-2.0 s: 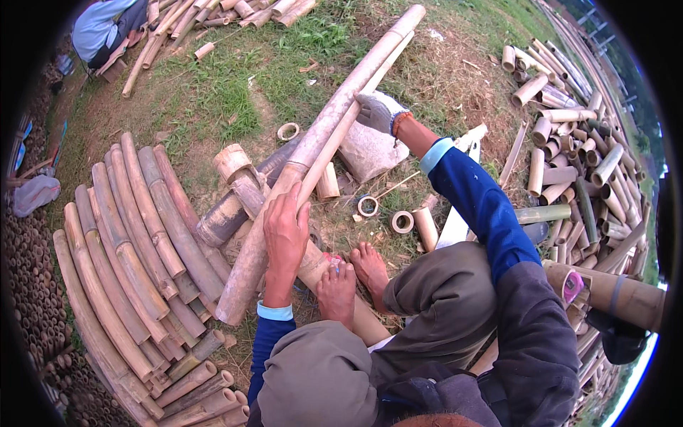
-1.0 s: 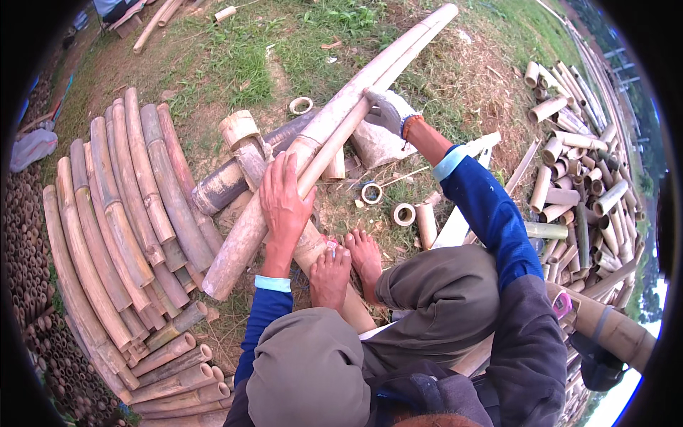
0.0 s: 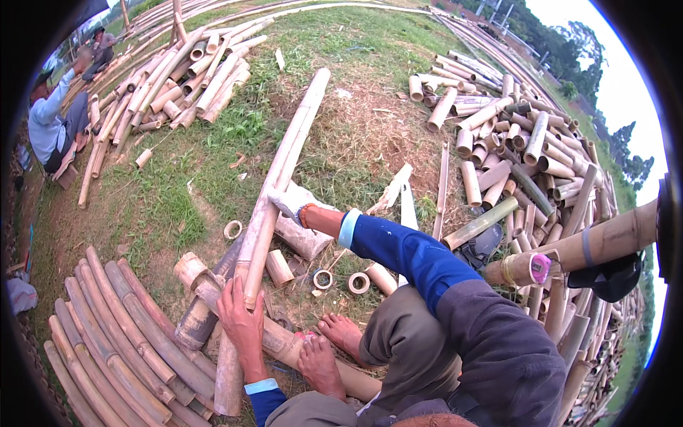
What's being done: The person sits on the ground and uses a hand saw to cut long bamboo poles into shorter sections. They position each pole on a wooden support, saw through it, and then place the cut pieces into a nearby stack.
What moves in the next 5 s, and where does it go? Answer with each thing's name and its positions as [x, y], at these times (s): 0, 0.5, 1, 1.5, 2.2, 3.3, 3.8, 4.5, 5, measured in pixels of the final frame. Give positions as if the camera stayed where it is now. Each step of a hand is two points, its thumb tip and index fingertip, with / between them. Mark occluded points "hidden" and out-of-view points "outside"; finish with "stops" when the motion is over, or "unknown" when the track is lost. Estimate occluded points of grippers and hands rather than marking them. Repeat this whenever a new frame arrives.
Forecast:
thin bamboo pole: [277, 192] [270, 184] [259, 186] [260, 184] [255, 195] [260, 196] [263, 195] [260, 195] [260, 200]
right hand: [264, 194]/[274, 186] [249, 216]/[242, 189] [248, 240]/[242, 232] [248, 237]/[246, 232] [249, 239]/[245, 231] [257, 240]/[249, 229] [257, 243]/[249, 231] [258, 243]/[248, 230] [263, 250]/[244, 236]

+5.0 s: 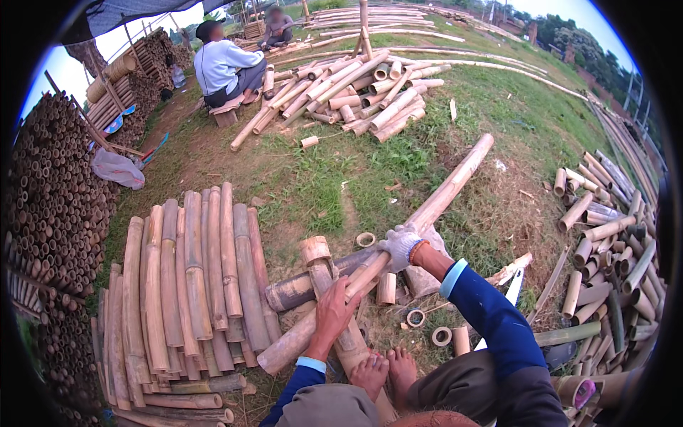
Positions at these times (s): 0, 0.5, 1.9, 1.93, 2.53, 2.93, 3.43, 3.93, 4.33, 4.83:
thin bamboo pole: [411, 228] [418, 225] [430, 228] [417, 223] [414, 223] stops
right hand: [390, 269]/[381, 250] [393, 268]/[381, 250] [373, 260]/[367, 248] [374, 258]/[369, 248] [387, 267]/[372, 250] stops

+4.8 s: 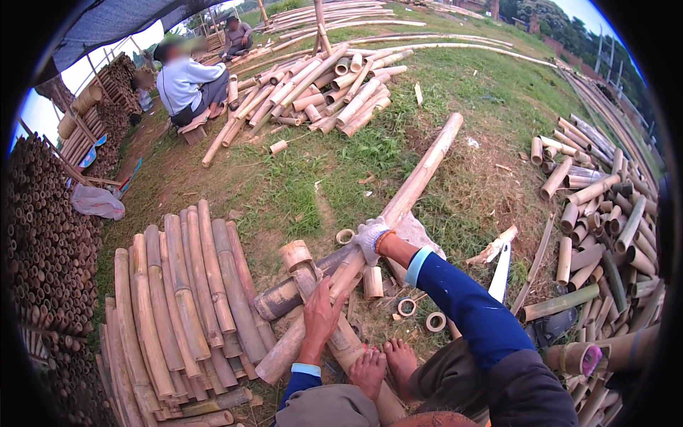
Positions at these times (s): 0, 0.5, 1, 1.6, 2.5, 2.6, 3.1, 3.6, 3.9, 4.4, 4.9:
thin bamboo pole: [386, 215] [387, 215] [388, 212] [389, 213] [388, 214] [390, 215] [395, 210] stops
right hand: [374, 264]/[358, 246] [373, 264]/[357, 246] [370, 263]/[355, 248] [364, 256]/[355, 248] [367, 263]/[354, 246] [369, 263]/[356, 246] [368, 264]/[355, 246] [365, 262]/[354, 246] [359, 252]/[351, 242] [367, 260]/[357, 246] [359, 258]/[349, 244]

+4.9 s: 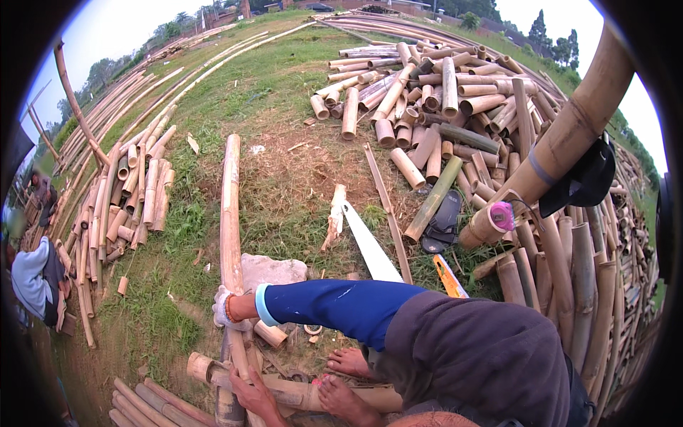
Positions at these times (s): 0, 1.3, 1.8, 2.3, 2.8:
thin bamboo pole: [228, 264] [223, 278] [227, 280] [226, 283] [225, 289]

